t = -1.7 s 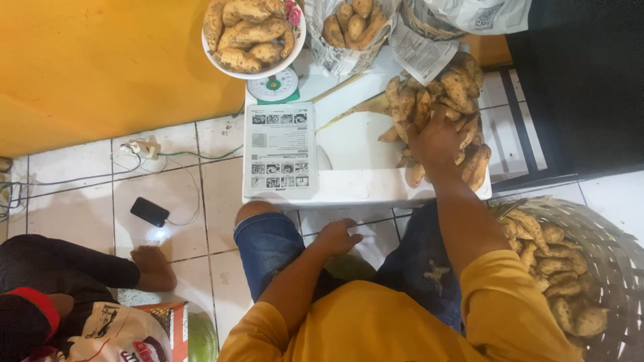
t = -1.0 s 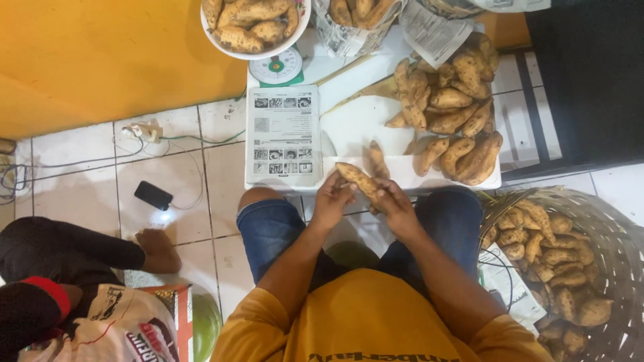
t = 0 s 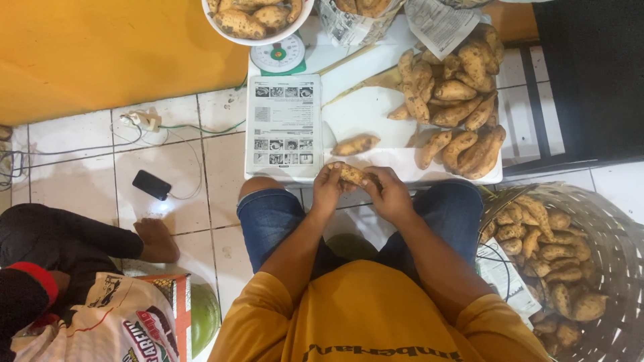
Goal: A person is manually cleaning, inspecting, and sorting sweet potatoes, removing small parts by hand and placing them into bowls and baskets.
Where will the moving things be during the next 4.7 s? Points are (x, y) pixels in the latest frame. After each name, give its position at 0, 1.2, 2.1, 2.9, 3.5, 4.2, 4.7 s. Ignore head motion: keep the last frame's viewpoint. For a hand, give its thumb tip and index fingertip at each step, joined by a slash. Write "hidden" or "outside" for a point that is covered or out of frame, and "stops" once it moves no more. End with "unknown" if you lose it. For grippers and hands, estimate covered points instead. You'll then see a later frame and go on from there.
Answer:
long sweet potato: (352, 175) (352, 183) (358, 185) (381, 199) (378, 189) (376, 191) (361, 172)
left hand: (338, 165)/(343, 165) (360, 182)/(355, 177) (368, 200)/(364, 187) (381, 223)/(383, 204) (377, 216)/(370, 209) (376, 196)/(368, 213) (358, 187)/(368, 195)
right hand: (365, 182)/(367, 170) (350, 204)/(359, 192) (354, 195)/(353, 177) (394, 165)/(388, 176) (367, 178)/(378, 166) (385, 166)/(377, 175) (363, 181)/(358, 183)

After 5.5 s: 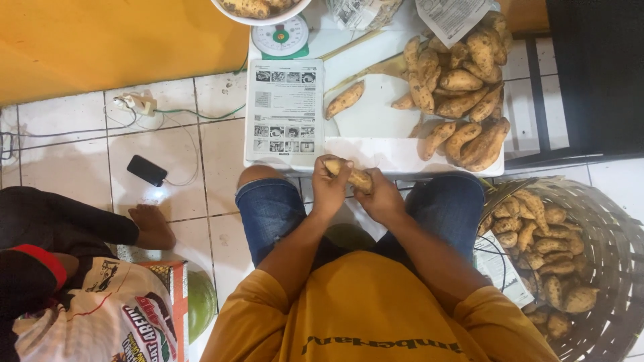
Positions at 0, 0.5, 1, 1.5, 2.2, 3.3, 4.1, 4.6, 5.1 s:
long sweet potato: (349, 175) (343, 188) (347, 193) (347, 193) (348, 173) (379, 187) (382, 193) (391, 183) (375, 181)
left hand: (352, 164)/(340, 160) (336, 157)/(336, 174) (338, 159)/(337, 179) (340, 160)/(335, 180) (371, 180)/(362, 174) (379, 213)/(378, 205) (383, 216)/(374, 206) (388, 195)/(382, 206) (362, 176)/(367, 203)
right hand: (355, 193)/(363, 176) (342, 212)/(346, 200) (347, 217)/(350, 213) (345, 214)/(350, 207) (361, 196)/(360, 180) (391, 160)/(389, 161) (391, 156)/(392, 170) (417, 149)/(394, 166) (366, 168)/(370, 158)

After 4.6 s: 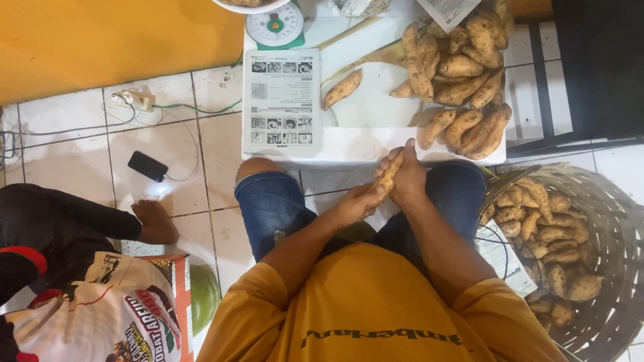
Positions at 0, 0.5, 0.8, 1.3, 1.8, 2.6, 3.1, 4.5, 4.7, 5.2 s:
long sweet potato: (389, 175) (374, 173) (365, 160) (354, 166) (353, 171) (341, 191) (350, 168) (383, 169) (386, 164) (371, 128)
left hand: (387, 187)/(382, 198) (361, 169)/(366, 196) (352, 165)/(361, 192) (366, 168)/(348, 150) (350, 163)/(350, 154) (323, 149)/(326, 177) (368, 177)/(362, 178) (362, 169)/(370, 188) (361, 170)/(372, 190) (344, 136)/(355, 160)
right hand: (416, 141)/(393, 158) (364, 161)/(369, 150) (352, 173)/(354, 170) (354, 174)/(366, 165) (348, 195)/(360, 198) (342, 215)/(348, 211) (347, 198)/(354, 199) (420, 132)/(397, 137) (423, 110)/(396, 142) (349, 138)/(348, 135)

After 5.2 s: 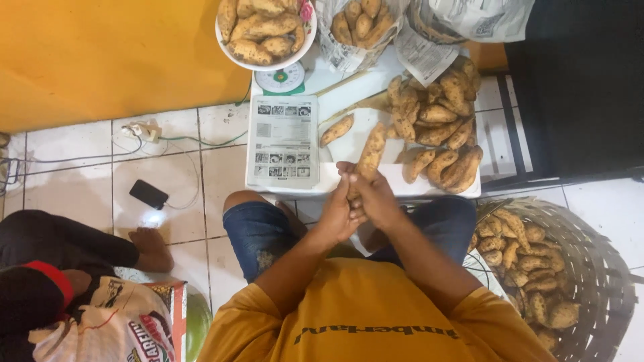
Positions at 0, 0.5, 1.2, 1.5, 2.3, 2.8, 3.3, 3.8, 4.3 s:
long sweet potato: (369, 161) (371, 169) (355, 184) (355, 179) (362, 184) (351, 185) (363, 181) (364, 201) (376, 192)
left hand: (345, 169)/(355, 190) (356, 164)/(354, 146) (334, 143)/(346, 162) (332, 134)/(338, 162) (348, 137)/(348, 163) (317, 123)/(321, 157) (363, 179)/(366, 170) (355, 185)/(375, 181) (363, 190)/(381, 193)
right hand: (349, 170)/(348, 167) (360, 187)/(374, 177) (367, 211)/(364, 212) (351, 198)/(350, 184) (351, 201)/(360, 189) (363, 220)/(363, 221) (378, 180)/(365, 190) (375, 180)/(368, 170) (401, 160)/(392, 154)

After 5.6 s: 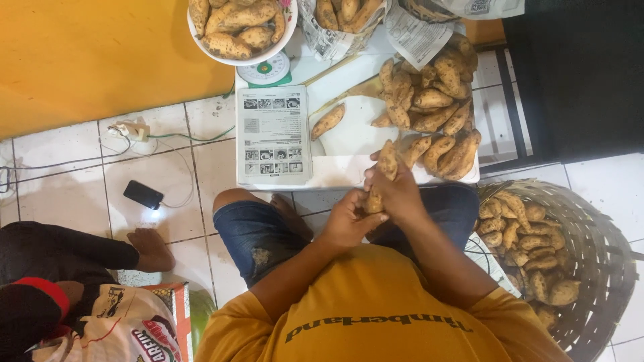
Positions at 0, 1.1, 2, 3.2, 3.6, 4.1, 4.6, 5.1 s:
long sweet potato: (381, 176) (393, 197) (383, 194) (371, 183) (366, 179) (392, 172) (402, 187) (394, 193)
left hand: (386, 216)/(376, 202) (368, 212)/(376, 222) (360, 192)/(377, 210) (379, 188)/(371, 169) (361, 177)/(358, 154) (366, 193)/(361, 173) (386, 218)/(389, 208) (387, 221)/(387, 209)
right hand: (371, 174)/(376, 159) (427, 144)/(424, 173) (383, 173)/(389, 177) (368, 194)/(372, 185) (375, 188)/(365, 186) (402, 172)/(418, 149) (437, 151)/(413, 169) (416, 149)/(401, 173)

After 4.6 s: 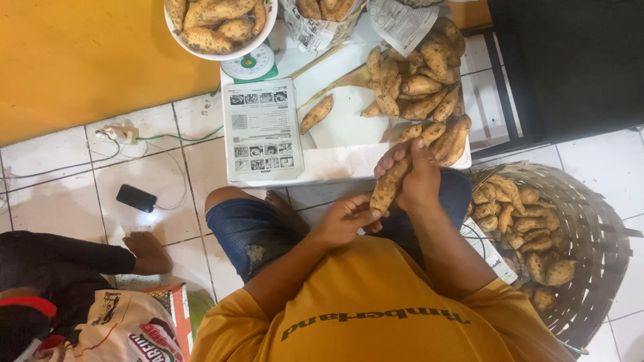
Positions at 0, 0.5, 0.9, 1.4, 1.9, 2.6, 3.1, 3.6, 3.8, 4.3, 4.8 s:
long sweet potato: (392, 179) (385, 185) (381, 195) (376, 186) (376, 183) (356, 179) (358, 176) (359, 171) (359, 171) (359, 173) (353, 172)
left hand: (377, 211)/(381, 201) (379, 214)/(379, 202) (366, 203)/(372, 215) (361, 184)/(367, 196) (366, 180)/(364, 162) (338, 161)/(341, 146) (336, 162)/(337, 143) (344, 165)/(340, 142) (343, 165)/(340, 143) (349, 170)/(338, 147) (362, 179)/(343, 145)
right hand: (425, 141)/(402, 160) (404, 140)/(391, 165) (394, 162)/(388, 166) (360, 177)/(370, 171) (357, 188)/(367, 188) (364, 188)/(353, 198) (374, 182)/(361, 184) (369, 186)/(368, 188) (377, 178)/(365, 185) (375, 179)/(360, 179) (380, 173)/(372, 195)

